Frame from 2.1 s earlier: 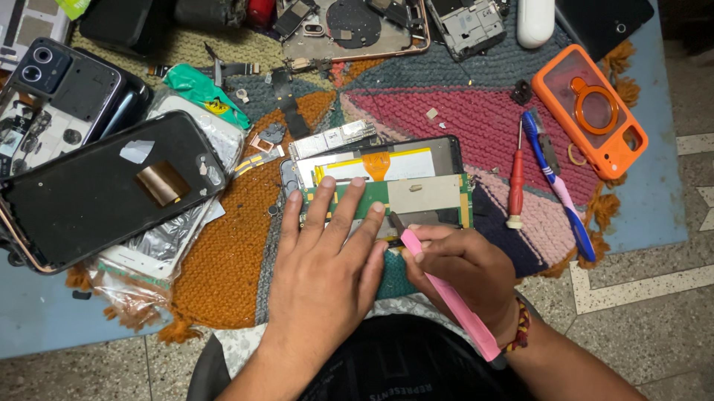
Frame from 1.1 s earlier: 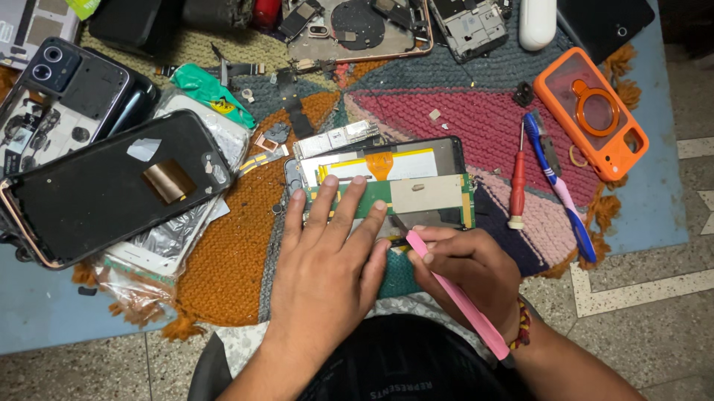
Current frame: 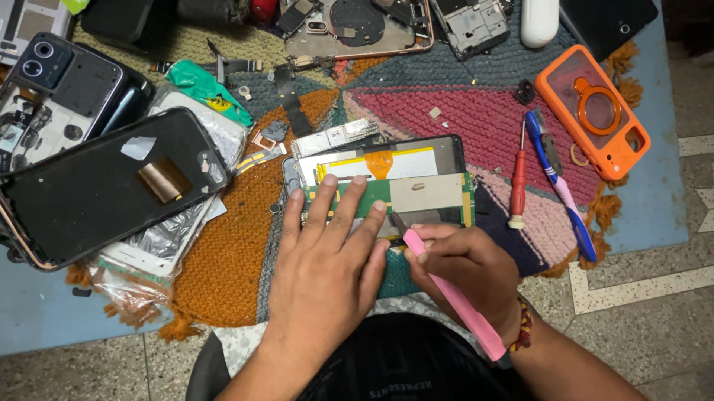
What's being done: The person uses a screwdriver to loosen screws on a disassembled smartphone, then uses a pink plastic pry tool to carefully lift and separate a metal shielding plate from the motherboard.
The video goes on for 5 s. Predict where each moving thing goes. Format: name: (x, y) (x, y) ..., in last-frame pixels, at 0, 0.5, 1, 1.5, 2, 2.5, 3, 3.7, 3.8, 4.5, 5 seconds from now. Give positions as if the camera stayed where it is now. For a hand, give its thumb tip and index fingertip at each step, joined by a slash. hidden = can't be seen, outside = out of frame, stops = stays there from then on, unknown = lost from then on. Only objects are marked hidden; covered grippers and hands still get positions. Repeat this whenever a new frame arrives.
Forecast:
pink utility knife: (448, 291) (454, 291) (451, 291) (440, 293) (460, 298) (489, 333) (489, 149) (484, 147) stops
right hand: (407, 261)/(423, 262) (411, 259)/(425, 258) (410, 261)/(424, 259) (403, 262)/(413, 263) (417, 256)/(433, 258) (456, 246)/(459, 236) (503, 179)/(531, 155) (393, 222)/(397, 218) (393, 221)/(397, 220) (392, 217)/(410, 210) (425, 202)/(425, 193)

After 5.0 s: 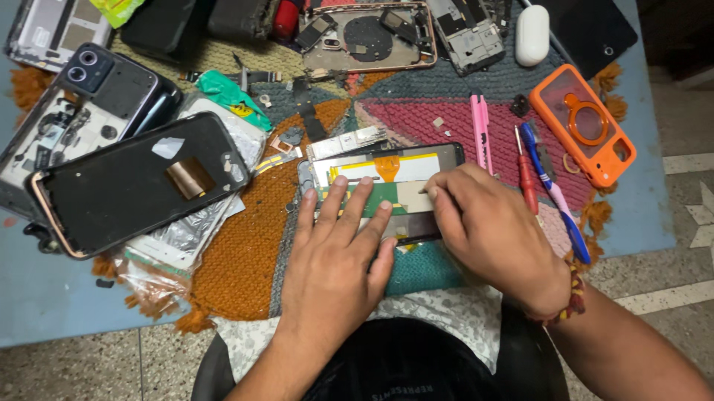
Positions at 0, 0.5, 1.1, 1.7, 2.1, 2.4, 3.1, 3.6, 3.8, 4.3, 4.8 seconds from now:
tiny metal piece: (423, 190) (442, 181) (466, 170) hidden hidden hidden hidden hidden hidden hidden hidden
right hand: (432, 199)/(432, 191) (428, 200)/(426, 185) (464, 175)/(457, 160) (402, 219)/(405, 212) (404, 217)/(406, 207) (406, 211)/(416, 214) (427, 202)/(420, 181) (414, 229)/(406, 206) (409, 225)/(411, 199) (410, 214)/(414, 211) (395, 217)/(412, 205)

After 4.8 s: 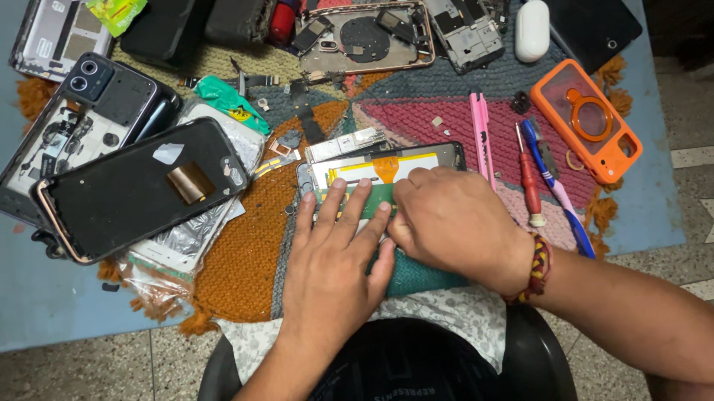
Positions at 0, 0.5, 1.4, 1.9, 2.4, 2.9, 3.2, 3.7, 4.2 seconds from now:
right hand: (393, 218)/(410, 205) (399, 225)/(417, 215) (399, 222)/(410, 203) (412, 230)/(418, 214) (397, 220)/(410, 208) (408, 213)/(422, 207) (407, 211)/(428, 208) (403, 220)/(425, 211) (405, 209)/(426, 211)

